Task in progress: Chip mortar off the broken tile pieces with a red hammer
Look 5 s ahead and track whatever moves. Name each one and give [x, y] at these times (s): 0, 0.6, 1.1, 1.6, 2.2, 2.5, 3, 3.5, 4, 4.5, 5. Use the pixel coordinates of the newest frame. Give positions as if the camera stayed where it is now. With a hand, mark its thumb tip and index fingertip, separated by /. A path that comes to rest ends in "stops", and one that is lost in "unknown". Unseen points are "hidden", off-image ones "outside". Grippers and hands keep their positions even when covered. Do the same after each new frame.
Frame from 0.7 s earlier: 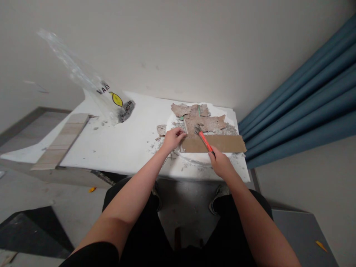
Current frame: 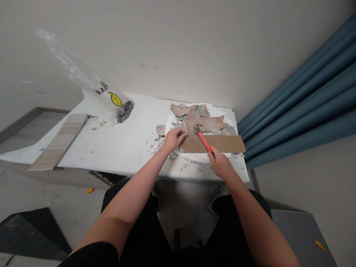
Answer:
red-handled hammer: [205, 142] [205, 143] [205, 142] [205, 142] [200, 142] [200, 142] [199, 145] [202, 144] [196, 148] [202, 146] [203, 146]
left hand: [186, 135]/[185, 136] [186, 137]/[184, 139] [186, 136]/[184, 139] [187, 137]/[184, 140] [187, 138]/[184, 141] [187, 138]/[184, 141] [186, 139]/[184, 140] [174, 137]/[176, 136] [162, 145]/[160, 142] [170, 160]/[171, 160] [169, 157]/[170, 157]
right hand: [209, 154]/[207, 147] [209, 153]/[207, 146] [209, 153]/[207, 146] [210, 153]/[207, 146] [206, 154]/[203, 147] [206, 155]/[203, 148] [205, 156]/[202, 149] [205, 157]/[203, 150] [203, 160]/[200, 153] [208, 157]/[205, 151] [208, 157]/[205, 151]

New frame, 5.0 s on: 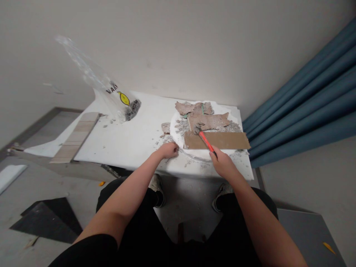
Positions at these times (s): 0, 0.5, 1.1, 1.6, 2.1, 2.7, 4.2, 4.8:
left hand: [174, 153]/[174, 153] [189, 133]/[188, 133] [191, 133]/[189, 134] [191, 134]/[190, 134] [191, 135]/[189, 127] [190, 136]/[189, 125] [174, 160]/[172, 158] [187, 134]/[184, 132]

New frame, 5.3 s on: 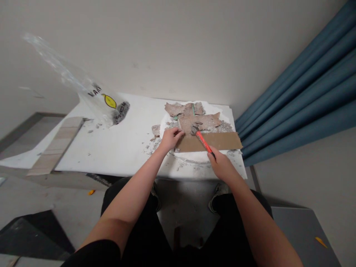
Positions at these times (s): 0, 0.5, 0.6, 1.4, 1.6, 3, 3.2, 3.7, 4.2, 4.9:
red-handled hammer: [204, 142] [202, 144] [202, 144] [197, 140] [198, 139] [195, 143] [196, 140] [195, 140] [196, 140] [195, 143]
right hand: [209, 154]/[207, 148] [208, 156]/[204, 150] [208, 156]/[205, 149] [203, 153]/[200, 145] [203, 154]/[200, 144] [201, 155]/[199, 146] [201, 154]/[199, 145] [200, 154]/[198, 145] [200, 155]/[198, 145] [201, 156]/[199, 148]

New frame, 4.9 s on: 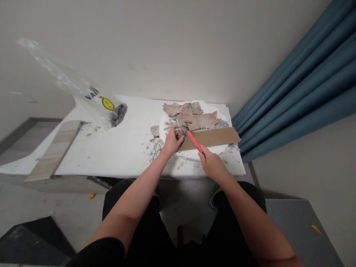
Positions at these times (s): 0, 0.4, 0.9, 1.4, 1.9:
left hand: [183, 137]/[179, 129] [184, 137]/[180, 129] [186, 145]/[180, 132] [176, 140]/[172, 132] [161, 161]/[159, 160]

